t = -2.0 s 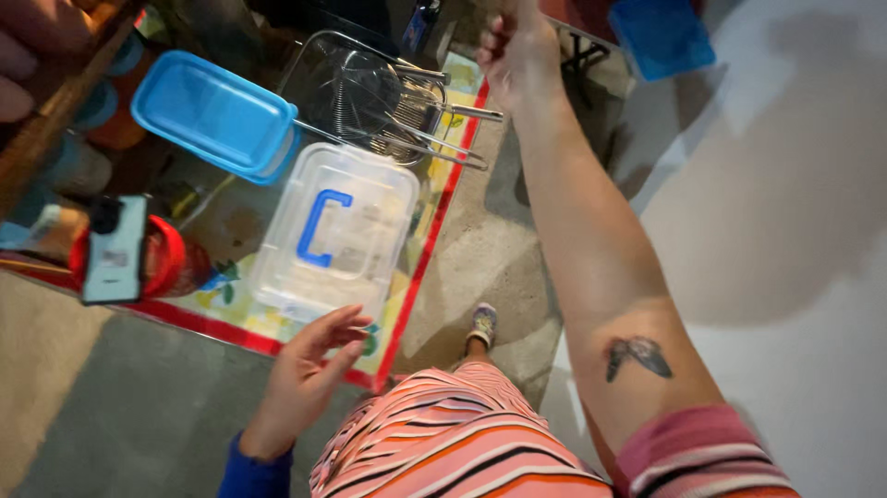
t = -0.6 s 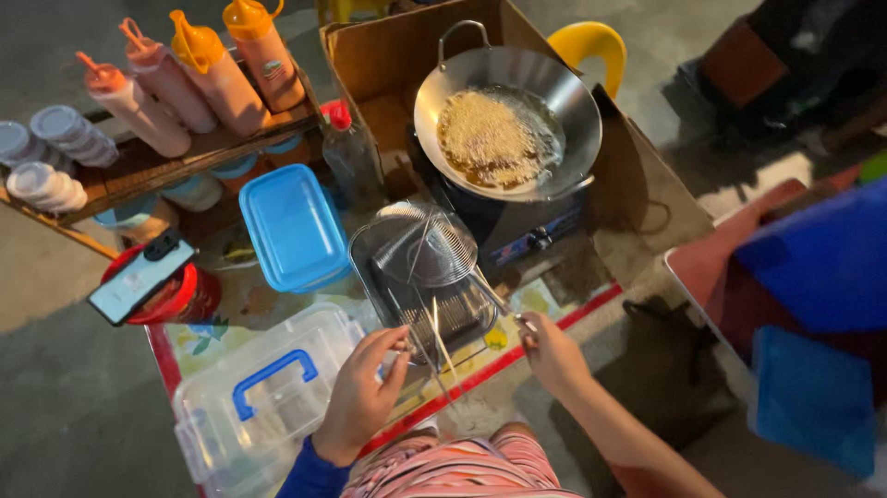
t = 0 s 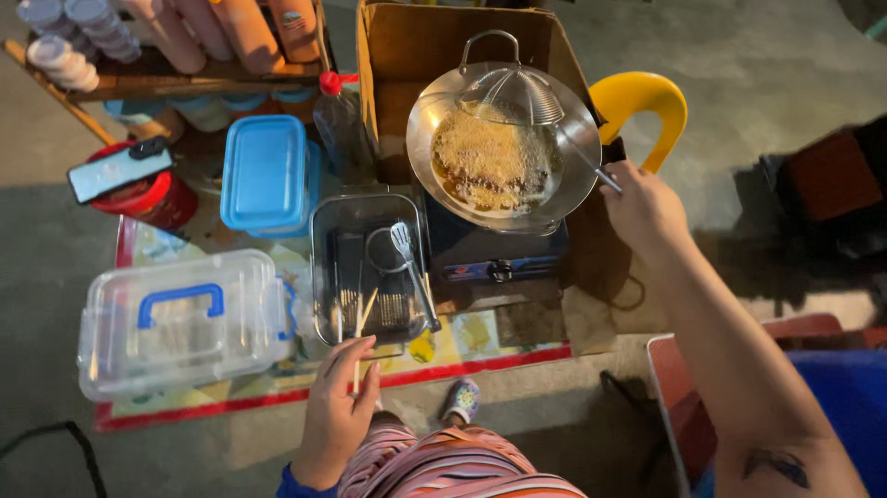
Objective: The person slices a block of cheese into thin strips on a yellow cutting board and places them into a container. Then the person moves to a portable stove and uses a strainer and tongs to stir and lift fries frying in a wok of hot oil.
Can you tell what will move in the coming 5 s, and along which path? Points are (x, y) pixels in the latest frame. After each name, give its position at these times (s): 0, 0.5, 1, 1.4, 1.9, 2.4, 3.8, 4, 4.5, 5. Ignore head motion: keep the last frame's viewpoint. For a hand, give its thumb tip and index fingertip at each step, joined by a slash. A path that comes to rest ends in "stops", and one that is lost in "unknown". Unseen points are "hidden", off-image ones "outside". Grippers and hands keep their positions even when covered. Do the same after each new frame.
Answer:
wire mesh strainer with long handle: (534, 111) (548, 157) (554, 159) (524, 167) (542, 146) (552, 137) (535, 152) (545, 136) (569, 123) (535, 145)
batch of french fries: (481, 159) (483, 180) (481, 153) (470, 174) (499, 160) (482, 172) (479, 158) (493, 151) (480, 162) (482, 160)
left hand: (373, 366)/(368, 339) (394, 348)/(386, 320) (366, 321)/(360, 296) (321, 297)/(312, 272) (181, 249)/(139, 241) (211, 337)/(190, 319) (272, 334)/(253, 313) (275, 331)/(255, 309) (283, 325)/(265, 302) (277, 336)/(257, 314)
right hand: (603, 190)/(610, 170) (642, 223)/(645, 200) (622, 217)/(621, 206) (609, 222)/(602, 218) (628, 219)/(627, 196) (633, 232)/(636, 208) (602, 225)/(599, 210) (607, 223)/(610, 202) (620, 217)/(625, 194) (595, 222)/(594, 204)

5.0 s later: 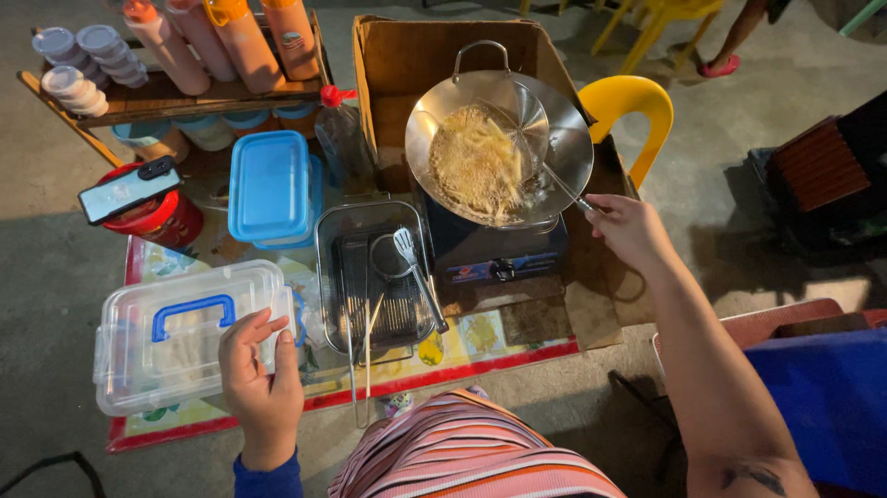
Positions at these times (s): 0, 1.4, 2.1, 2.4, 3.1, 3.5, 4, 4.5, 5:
wire mesh strainer with long handle: (527, 145) (557, 120) (535, 155) (546, 147) (544, 140) (516, 181) (519, 125) (522, 173) (551, 160)
left hand: (286, 335)/(267, 314) (300, 330)/(282, 306) (306, 351)/(290, 332) (320, 364)/(302, 343) (357, 399)/(337, 381) (340, 398)/(318, 378) (328, 415)/(313, 391) (327, 329)/(313, 311) (339, 350)/(330, 331)
right hand: (589, 214)/(587, 198) (616, 203)/(620, 181) (604, 220)/(599, 207) (624, 221)/(624, 198) (617, 223)/(615, 199) (583, 224)/(578, 205) (603, 227)/(603, 206) (581, 301)/(587, 277) (608, 290)/(614, 267)

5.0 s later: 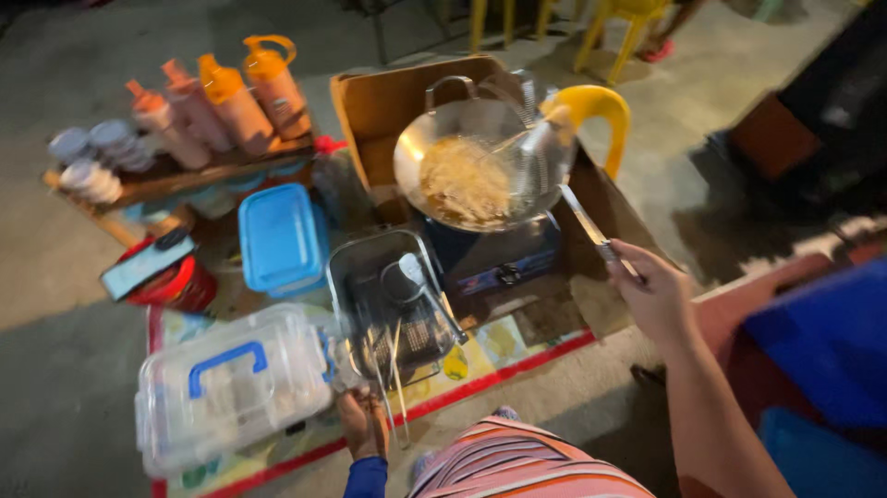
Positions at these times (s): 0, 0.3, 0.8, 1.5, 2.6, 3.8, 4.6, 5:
wire mesh strainer with long handle: (538, 159) (533, 150) (529, 140) (548, 137) (508, 145) (499, 139) (518, 167) (565, 131)
batch of french fries: (464, 180) (461, 179) (461, 179) (461, 179) (472, 175) (467, 172) (485, 180) (487, 168)
left hand: (370, 380)/(358, 363) (382, 385)/(375, 371) (361, 363)/(349, 344) (361, 375)/(355, 370) (374, 377)/(353, 365) (366, 390)/(356, 388) (408, 330)/(387, 316) (409, 324)/(392, 309)
right hand: (614, 265)/(615, 242) (635, 238)/(629, 220) (653, 248)/(648, 247) (620, 209)/(620, 193) (598, 190)/(588, 169) (594, 175)/(584, 159) (624, 181)/(609, 169) (690, 147)/(677, 132)

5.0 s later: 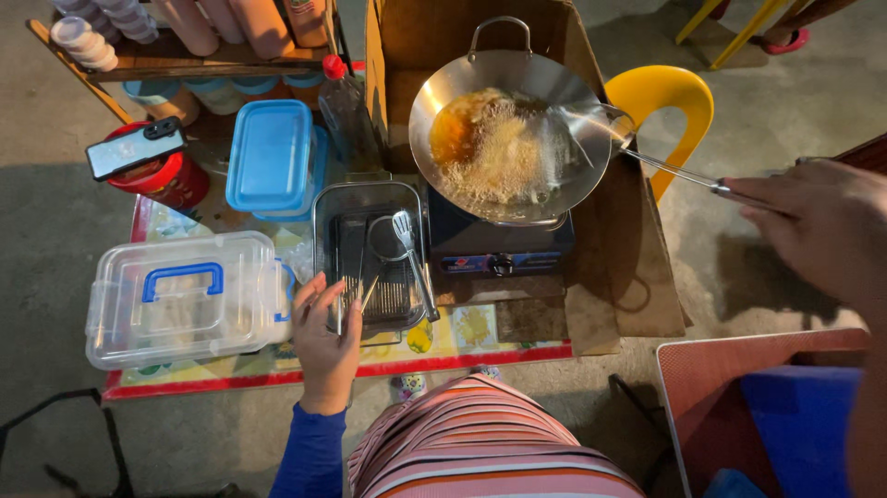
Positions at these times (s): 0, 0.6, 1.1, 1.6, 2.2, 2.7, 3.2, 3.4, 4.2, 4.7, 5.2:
wire mesh strainer with long handle: (596, 138) (573, 148) (569, 122) (567, 106) (548, 136) (505, 162) (576, 138) (572, 141) (602, 146) (593, 136) (595, 113)
left hand: (355, 304)/(339, 285) (340, 327)/(326, 309) (340, 327)/(328, 312) (352, 328)/(343, 313) (347, 320)/(339, 303) (348, 319)/(342, 300) (384, 334)/(376, 316) (416, 340)/(411, 322) (448, 371)/(439, 355) (499, 400)/(490, 382) (479, 409)/(467, 390)
right hand: (736, 207)/(729, 182) (684, 199)/(673, 177) (668, 228)/(673, 202) (621, 195)/(628, 177) (627, 254)/(634, 230) (584, 238)/(591, 218) (620, 263)/(625, 240) (608, 277)/(616, 252) (621, 286)/(625, 258) (634, 275)/(642, 247) (654, 212)/(655, 189)

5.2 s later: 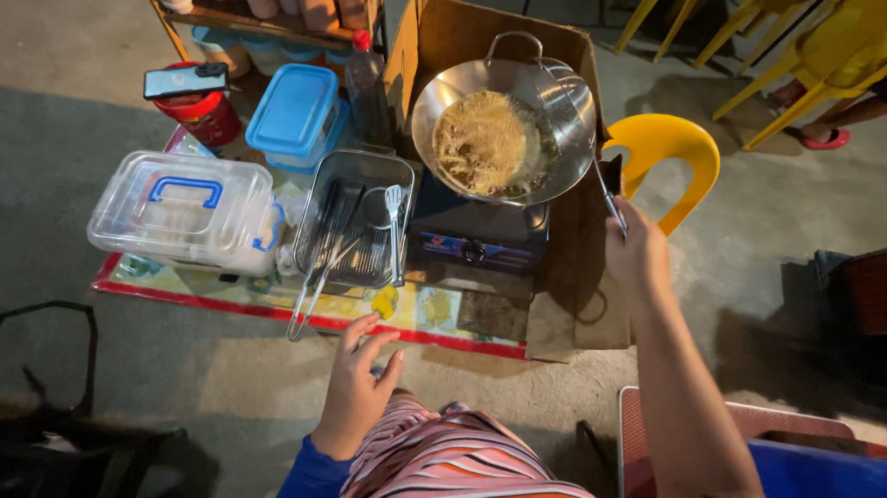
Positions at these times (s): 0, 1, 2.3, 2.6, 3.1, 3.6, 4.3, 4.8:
wire mesh strainer with long handle: (571, 118) (522, 141) (495, 148) (542, 139) (530, 160) (549, 138) (535, 147) (534, 150)
left hand: (400, 355)/(393, 334) (317, 273)/(314, 252) (322, 324)/(312, 305) (341, 319)/(332, 299) (351, 330)/(342, 308) (344, 339)/(336, 318) (356, 312)/(354, 292) (345, 289)/(348, 269)
right hand: (611, 219)/(616, 199) (581, 232)/(585, 218) (579, 218)/(571, 198) (638, 233)/(629, 209) (634, 234)/(624, 213) (587, 244)/(588, 219) (545, 276)/(556, 256) (533, 269)/(546, 251)

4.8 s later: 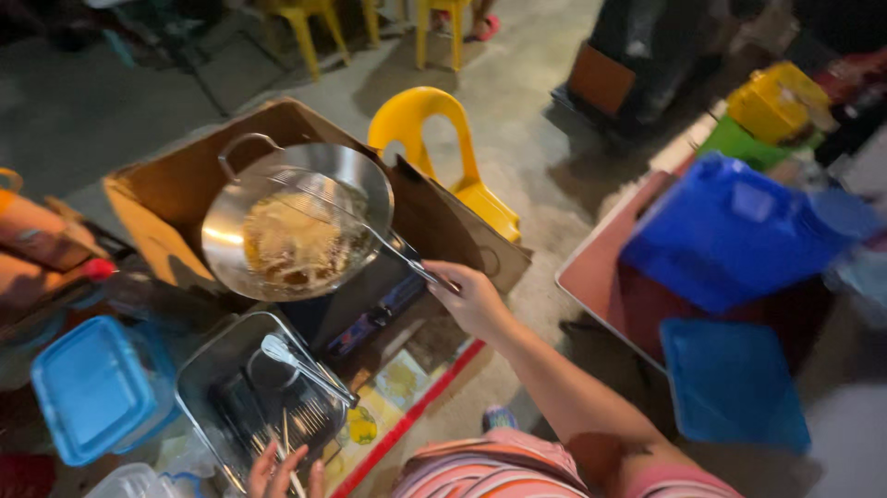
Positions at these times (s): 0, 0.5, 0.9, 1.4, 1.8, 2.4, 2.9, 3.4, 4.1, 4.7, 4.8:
wire mesh strainer with long handle: (340, 210) (312, 203) (295, 210) (313, 189) (335, 164) (325, 200) (315, 197) (309, 200) (273, 213) (265, 192) (274, 184)
long metal tongs: (256, 432) (256, 432) (256, 432) (256, 432) (256, 432) (256, 432) (268, 439) (264, 438) (242, 443) (204, 417) (203, 412)
batch of french fries: (298, 235) (314, 246) (302, 259) (285, 249) (294, 243) (304, 243) (310, 237) (324, 243) (310, 244) (290, 239) (289, 241)
left hand: (316, 456)/(301, 441) (308, 474)/(294, 454) (313, 485)/(300, 462) (309, 496)/(290, 478) (319, 479)/(285, 470) (316, 492)/outside (314, 491)/outside (333, 497)/outside outside (265, 497)/outside (263, 493)/outside
right hand: (429, 284)/(423, 264) (404, 239)/(393, 221) (400, 240)/(392, 220) (432, 226)/(417, 205) (439, 196)/(431, 182) (441, 196)/(427, 185) (412, 191)/(395, 183) (418, 188)/(398, 178) (388, 201)/(371, 191) (385, 199)/(370, 185) (392, 194)/(376, 181)

